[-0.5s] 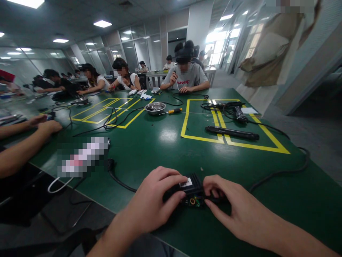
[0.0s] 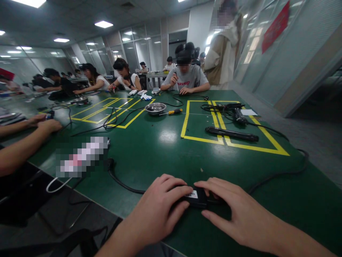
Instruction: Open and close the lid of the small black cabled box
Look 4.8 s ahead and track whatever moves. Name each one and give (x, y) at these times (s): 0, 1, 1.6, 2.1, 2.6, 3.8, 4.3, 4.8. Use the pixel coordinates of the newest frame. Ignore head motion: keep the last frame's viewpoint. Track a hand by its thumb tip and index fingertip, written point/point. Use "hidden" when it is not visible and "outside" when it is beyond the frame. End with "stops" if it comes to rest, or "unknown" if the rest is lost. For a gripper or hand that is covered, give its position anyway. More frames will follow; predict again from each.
right hand: (205, 208)/(192, 190) (203, 203)/(193, 194) (202, 207)/(190, 187) (203, 207)/(194, 198) stops

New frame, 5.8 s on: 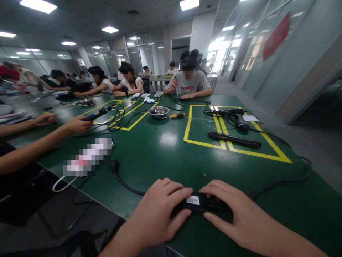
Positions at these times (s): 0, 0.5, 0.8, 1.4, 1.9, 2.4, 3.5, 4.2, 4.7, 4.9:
black box lid with white label: (193, 201) (190, 193) (187, 185) (186, 180) (186, 180) (186, 180) (178, 173) (191, 194) stops
black cabled box base with circuit board: (193, 209) (191, 202) (191, 199) (190, 197) (192, 198) (191, 199) (190, 198) (192, 202) stops
left hand: (187, 211)/(194, 195) (183, 200)/(192, 187) (179, 191)/(187, 182) (173, 188)/(181, 189) (169, 196)/(185, 198) (170, 195)/(183, 195) (176, 179)/(184, 175) (183, 201)/(198, 197) stops
right hand: (206, 212)/(197, 201) (207, 211)/(198, 185) (207, 207)/(203, 197) (205, 200)/(201, 203) (208, 200)/(202, 203) (208, 201)/(205, 206) (210, 201)/(208, 205) (210, 202)/(208, 205) (203, 207)/(194, 195) (202, 207)/(194, 195)

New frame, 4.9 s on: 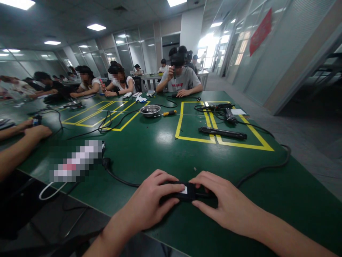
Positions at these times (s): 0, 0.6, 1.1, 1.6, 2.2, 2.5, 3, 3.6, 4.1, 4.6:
black box lid with white label: (183, 191) (181, 191) (178, 172) (178, 174) (178, 174) (178, 174) (174, 170) (182, 193) (177, 173) (176, 174)
left hand: (177, 198)/(189, 190) (175, 200)/(187, 191) (171, 179)/(174, 177) (160, 192)/(176, 195) (161, 190)/(176, 193) (161, 192)/(177, 194) (171, 175)/(178, 169) (173, 197)/(187, 192) (167, 176)/(172, 177) (157, 195)/(178, 194)
right hand: (194, 201)/(186, 190) (194, 202)/(187, 191) (199, 199)/(197, 197) (200, 195)/(197, 201) (202, 198)/(199, 202) (202, 199)/(200, 203) (203, 198)/(202, 201) (201, 201)/(193, 188) (197, 197)/(192, 197) (198, 197)/(189, 201)

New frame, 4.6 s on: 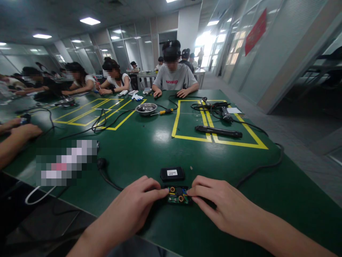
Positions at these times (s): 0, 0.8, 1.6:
black box lid with white label: (172, 173) (172, 173) (179, 190)
left hand: (153, 196)/(174, 194) (155, 193)/(173, 194) (170, 195)/(188, 189)
right hand: (194, 197)/(185, 201) (196, 197)/(186, 200) (199, 202)/(187, 183)

